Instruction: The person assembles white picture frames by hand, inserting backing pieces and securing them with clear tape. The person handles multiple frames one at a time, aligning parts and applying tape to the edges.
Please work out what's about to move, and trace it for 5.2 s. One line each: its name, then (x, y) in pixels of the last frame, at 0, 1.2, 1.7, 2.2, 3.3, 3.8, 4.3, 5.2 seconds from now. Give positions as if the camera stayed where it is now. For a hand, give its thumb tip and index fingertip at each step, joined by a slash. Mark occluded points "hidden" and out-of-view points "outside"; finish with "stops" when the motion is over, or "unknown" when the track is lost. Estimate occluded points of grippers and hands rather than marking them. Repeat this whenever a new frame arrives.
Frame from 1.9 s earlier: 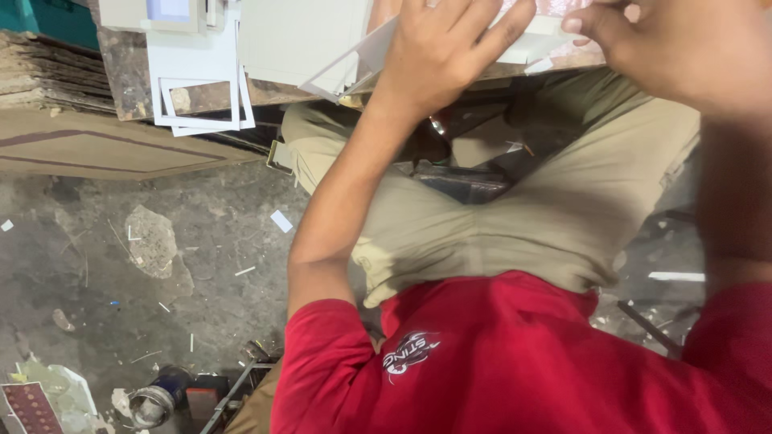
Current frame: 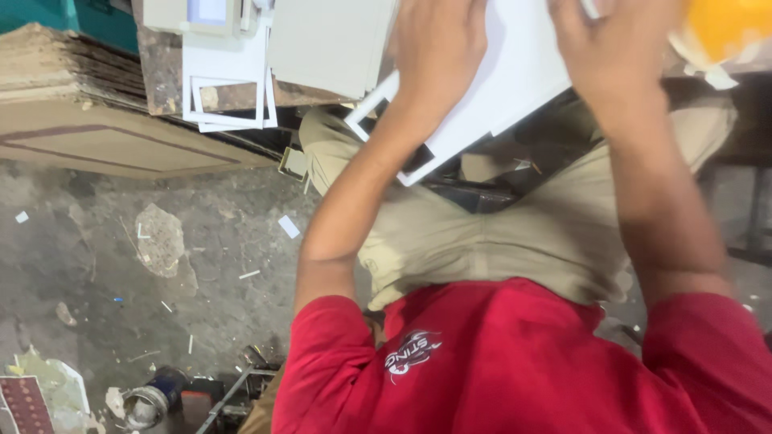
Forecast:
white and grey cardboard frame with window: (501, 78) (503, 110) (516, 106) (535, 100) (589, 91) (563, 96) (534, 120) (538, 118)
right hand: (573, 12)/outside (527, 13)/(536, 3) (629, 0)/(616, 5) (676, 36)/(659, 39) (615, 79)/(614, 89) (636, 55)/(625, 65) (550, 33)/(561, 39) (553, 27)/(559, 30)

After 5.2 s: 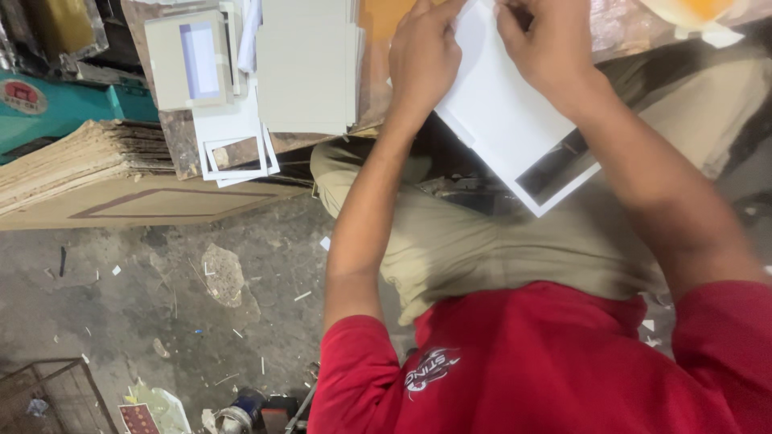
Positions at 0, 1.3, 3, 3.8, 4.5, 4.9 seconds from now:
white and grey cardboard frame with window: (513, 106) (517, 101) (509, 103) (504, 90) (524, 82) (513, 99)
left hand: (445, 28)/outside (443, 31)/outside (464, 8)/(456, 12) outside (443, 3)/outside (442, 20)/(456, 12)
right hand: (505, 14)/(511, 15) (500, 3)/outside (494, 15)/(493, 7) unknown

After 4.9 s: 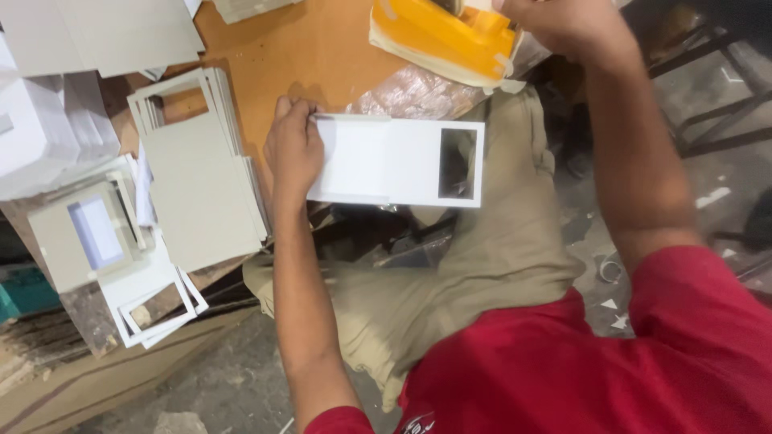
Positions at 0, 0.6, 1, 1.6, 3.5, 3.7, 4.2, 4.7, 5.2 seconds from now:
white and grey cardboard frame with window: (388, 160) (386, 161) (388, 156) (386, 157) (385, 162) (385, 160) (386, 155) (374, 163) (365, 124)
small strip of tape: hidden hidden hidden hidden hidden hidden hidden (561, 90) (513, 96)
left hand: (307, 120)/(316, 112) (304, 119)/(314, 107) (304, 118)/(315, 107) (303, 116)/(312, 109) (300, 123)/(309, 117) (297, 123)/(306, 115) (292, 119)/(298, 97) (349, 122)/(352, 108) (308, 107)/(306, 99)
right hand: (509, 0)/(514, 5) (506, 2)/(505, 1) (528, 6)/outside (535, 25)/(551, 16) (570, 30)/(573, 37) (570, 33)/(573, 39) (582, 62)/(580, 49) (470, 153)/(551, 113) (449, 156)/(514, 114)

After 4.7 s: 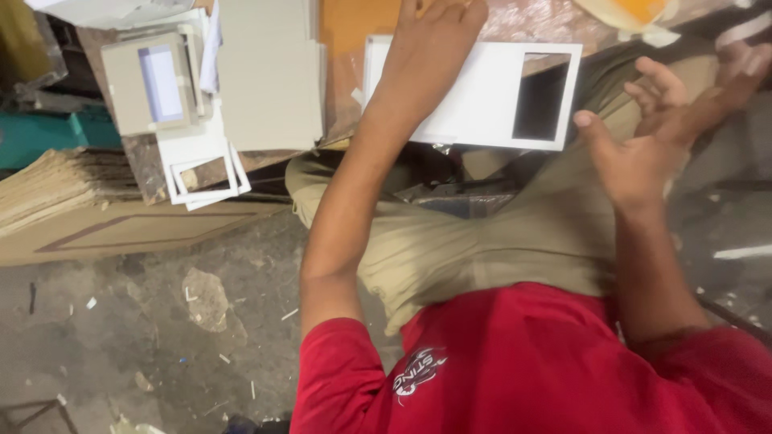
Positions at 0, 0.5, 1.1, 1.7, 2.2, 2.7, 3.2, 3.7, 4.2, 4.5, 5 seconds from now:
white and grey cardboard frame with window: (473, 94) (478, 45) (438, 91) (500, 128) (476, 128) (469, 133) (476, 135) (473, 71) (448, 57) (433, 75) (432, 70)
small strip of tape: hidden hidden (592, 63) (539, 71) (488, 84) (484, 87) (486, 85) hidden hidden hidden hidden
small strip of tape: (755, 63) (681, 56) (629, 47) hidden hidden hidden hidden hidden hidden hidden hidden
left hand: (463, 35)/(473, 18) (422, 3)/outside (412, 31)/outside (476, 95)/(485, 75) (462, 101)/(470, 90) (461, 107)/(464, 98) (462, 109)/(470, 98) (410, 36)/(409, 18) (402, 20)/(398, 24) (408, 28)/(405, 16) (406, 21)/(405, 8)
right hand: (585, 116)/(727, 89) (559, 112)/(671, 79) (604, 76)/(629, 50) (560, 76)/outside (499, 87)/(499, 84) (495, 87)/(495, 93) (496, 87)/(496, 24) (543, 28)/outside (474, 70)/outside (475, 59)/(500, 3) (470, 51)/(491, 1)

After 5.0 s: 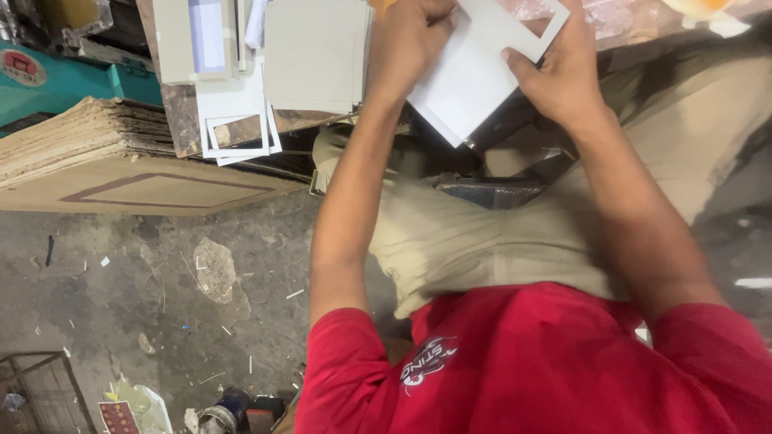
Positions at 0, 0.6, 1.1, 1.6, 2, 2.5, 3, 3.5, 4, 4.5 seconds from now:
white and grey cardboard frame with window: (473, 70) (469, 61) (484, 94) (488, 108) (487, 110) (486, 109) (476, 65) (491, 81) (496, 74) (503, 82)
small strip of tape: hidden hidden (575, 47) (562, 73) (553, 77) (549, 78) hidden hidden hidden hidden
left hand: (452, 19)/(453, 7) (427, 17)/(436, 11) (469, 54)/(458, 18) (473, 66)/(473, 34) (477, 70)/(477, 40) (477, 73)/(480, 42) (407, 40)/(417, 20) (443, 67)/(443, 42) (455, 15)/outside (484, 19)/(503, 3)
right hand: (513, 53)/(542, 5) (545, 33)/(574, 1) (586, 52)/(599, 28) (576, 70)/(574, 46) (563, 83)/(566, 92) (552, 78)/(548, 33) (589, 46)/(593, 28) (533, 41)/(536, 35) (527, 33)/(531, 29) (520, 39)/(524, 30)

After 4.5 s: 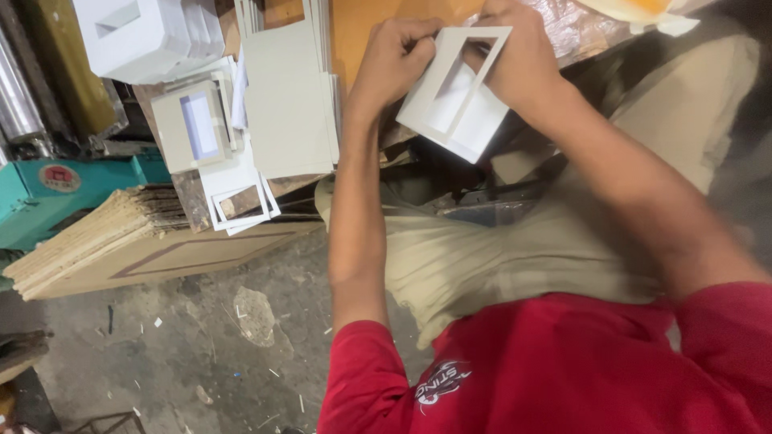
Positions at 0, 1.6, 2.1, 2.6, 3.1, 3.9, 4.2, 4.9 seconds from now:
white and grey cardboard frame with window: (458, 94) (431, 60) (430, 57) (429, 65) (429, 66) (432, 58) (430, 52) (439, 36)
left hand: (425, 42)/(440, 23) (388, 46)/(388, 39) (383, 50)/(385, 42) (381, 53)/(384, 43) (399, 69)/(388, 37) (431, 84)/(424, 75) (449, 115)/(433, 83) (453, 98)/(447, 89)
right hand: (463, 53)/(463, 44) outside outside outside outside (499, 61)/(536, 4) (487, 55)/outside (510, 44)/outside

